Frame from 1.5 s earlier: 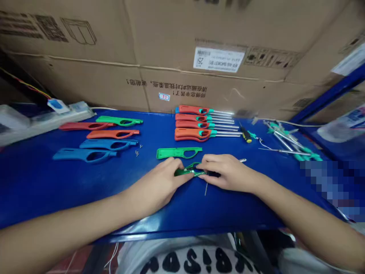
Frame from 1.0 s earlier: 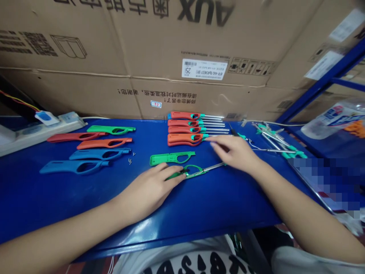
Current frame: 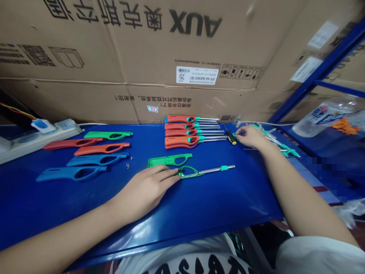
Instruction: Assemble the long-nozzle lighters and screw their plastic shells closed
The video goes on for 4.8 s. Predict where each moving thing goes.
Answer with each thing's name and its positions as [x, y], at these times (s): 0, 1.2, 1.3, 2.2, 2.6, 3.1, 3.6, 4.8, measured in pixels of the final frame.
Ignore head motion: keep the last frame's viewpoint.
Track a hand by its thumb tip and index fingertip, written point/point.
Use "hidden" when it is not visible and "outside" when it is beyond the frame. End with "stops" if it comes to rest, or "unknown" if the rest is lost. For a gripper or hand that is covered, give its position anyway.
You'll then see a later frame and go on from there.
green lighter body with metal nozzle: [188, 174] [187, 176] [186, 176] [186, 177] [185, 178] [182, 179] stops
small teal trigger: [235, 135] [201, 156] [200, 154] [194, 162] [184, 174] [183, 175] stops
left hand: [169, 183]/[181, 178] [176, 184]/[179, 182] [177, 184]/[178, 182] [178, 187]/[178, 188] [177, 185]/[179, 181] [178, 184]/[179, 174] [178, 184]/[179, 176] [179, 187]/[187, 176]
right hand: [238, 137]/[235, 136] [201, 156]/[201, 156] [200, 155]/[201, 155] [200, 164]/[201, 164] [192, 174]/[192, 175] [191, 175]/[192, 178] [191, 175]/[193, 178] [188, 181]/[187, 182]

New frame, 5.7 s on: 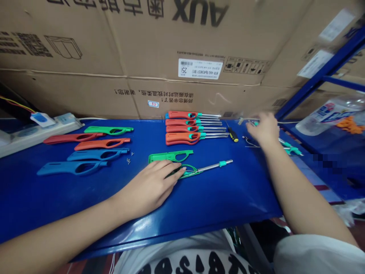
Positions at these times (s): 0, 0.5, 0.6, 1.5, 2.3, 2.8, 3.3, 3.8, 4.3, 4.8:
green lighter body with metal nozzle: [188, 173] [188, 173] [188, 173] [180, 176] [182, 173] stops
clear gas tank with valve: hidden hidden hidden [165, 160] [168, 167] stops
left hand: [175, 183]/[186, 172] [174, 180]/[181, 169] [175, 180]/[182, 169] [175, 162]/[175, 164] [178, 170]/[178, 173] [173, 161]/[176, 164] [177, 166]/[178, 164] stops
right hand: [246, 122]/[251, 121] [261, 119]/[263, 119] [258, 119]/[261, 119] [185, 175]/[182, 170] [185, 170]/[186, 170] [185, 165]/[184, 167] stops

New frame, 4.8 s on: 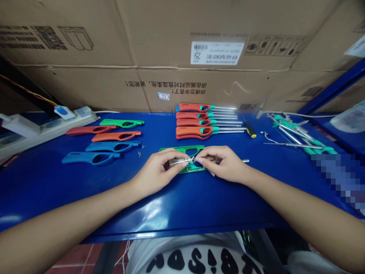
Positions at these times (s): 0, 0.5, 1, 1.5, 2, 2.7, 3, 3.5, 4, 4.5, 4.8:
clear gas tank with valve: [180, 161] [180, 161] [180, 161] [180, 163] [180, 164] [181, 164] [180, 163] [180, 163] [181, 162] [181, 162] [175, 167]
left hand: [187, 163]/[190, 161] [187, 163]/[191, 161] [187, 164]/[190, 161] [188, 165]/[193, 163] [190, 165]/[196, 163] [190, 165]/[193, 162] [191, 164]/[195, 162] [191, 163]/[195, 162] [191, 165]/[193, 159] [190, 164]/[192, 158] [182, 169]/[183, 168]
right hand: [197, 162]/[196, 163] [197, 162]/[196, 163] [197, 162]/[196, 164] [196, 162]/[196, 164] [195, 163]/[196, 166] [196, 160]/[199, 163] [194, 160]/[198, 163] [194, 160]/[197, 164] [194, 156]/[197, 162] [198, 148]/[197, 160] [200, 147]/[196, 155]

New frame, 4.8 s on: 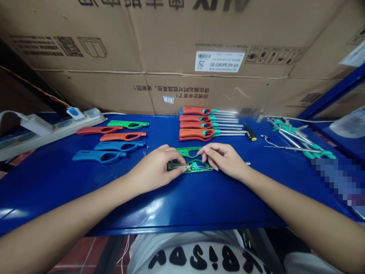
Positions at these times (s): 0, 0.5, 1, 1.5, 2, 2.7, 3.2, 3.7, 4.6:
left hand: [185, 168]/[186, 167] [181, 169]/[184, 169] [182, 169]/[184, 169] [182, 169]/[183, 169] [179, 173]/[182, 170] [179, 172]/[181, 170] stops
right hand: [203, 148]/[198, 155] [202, 151]/[199, 157] [202, 152]/[199, 159] [202, 152]/[199, 158] [199, 173]/[188, 166] [199, 181]/[187, 175] [200, 180]/[188, 175] [207, 157]/[196, 153] [202, 169]/[201, 169]

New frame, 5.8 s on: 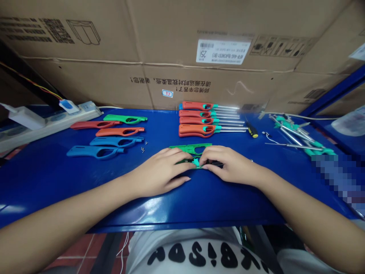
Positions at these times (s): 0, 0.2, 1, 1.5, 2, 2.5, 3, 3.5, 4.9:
green plastic shell cover: [190, 148] [190, 148] [190, 150] [189, 151] [190, 154] [191, 153] [189, 160] stops
left hand: [189, 179]/[198, 169] [188, 177]/[197, 169] [182, 157]/[190, 149] [180, 156]/[187, 145] [183, 163]/[189, 151] [183, 162]/[189, 148] [180, 169]/[188, 161] [178, 168]/[185, 161] [186, 171]/[184, 162]
right hand: [205, 166]/[201, 169] [210, 154]/[199, 157] [206, 147]/[206, 146] [204, 164]/[196, 146] [203, 166]/[195, 149] [203, 162]/[196, 147] [201, 167]/[197, 158] [200, 169]/[199, 159] [202, 166]/[193, 159]

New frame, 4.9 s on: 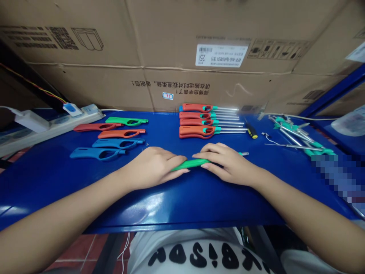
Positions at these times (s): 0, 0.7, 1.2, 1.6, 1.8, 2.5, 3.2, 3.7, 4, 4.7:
green lighter body with metal nozzle: [192, 164] [195, 159] [186, 150] [187, 150] [187, 153] [191, 160] [191, 164] [198, 164] [199, 165] [210, 170]
green plastic shell cover: [188, 163] [190, 157] [182, 150] [182, 150] [183, 153] [186, 160] [187, 164] [193, 163] [194, 164] [205, 168]
small teal trigger: hidden hidden hidden hidden hidden hidden hidden [201, 165] [199, 165] [211, 169]
left hand: [187, 172]/[184, 163] [185, 167]/[186, 156] [180, 157]/[180, 150] [179, 156]/[181, 146] [180, 159]/[187, 146] [190, 166]/[196, 161] [189, 170]/[192, 163] [184, 168]/[187, 159] [183, 168]/[187, 160] [190, 178]/[196, 164]
right hand: [203, 167]/[193, 160] [207, 158]/[203, 158] [216, 149]/[214, 138] [220, 149]/[219, 150] [217, 155]/[217, 156] [208, 160]/[208, 157] [205, 164]/[205, 163] [217, 160]/[217, 157] [244, 132]/[240, 125] unknown

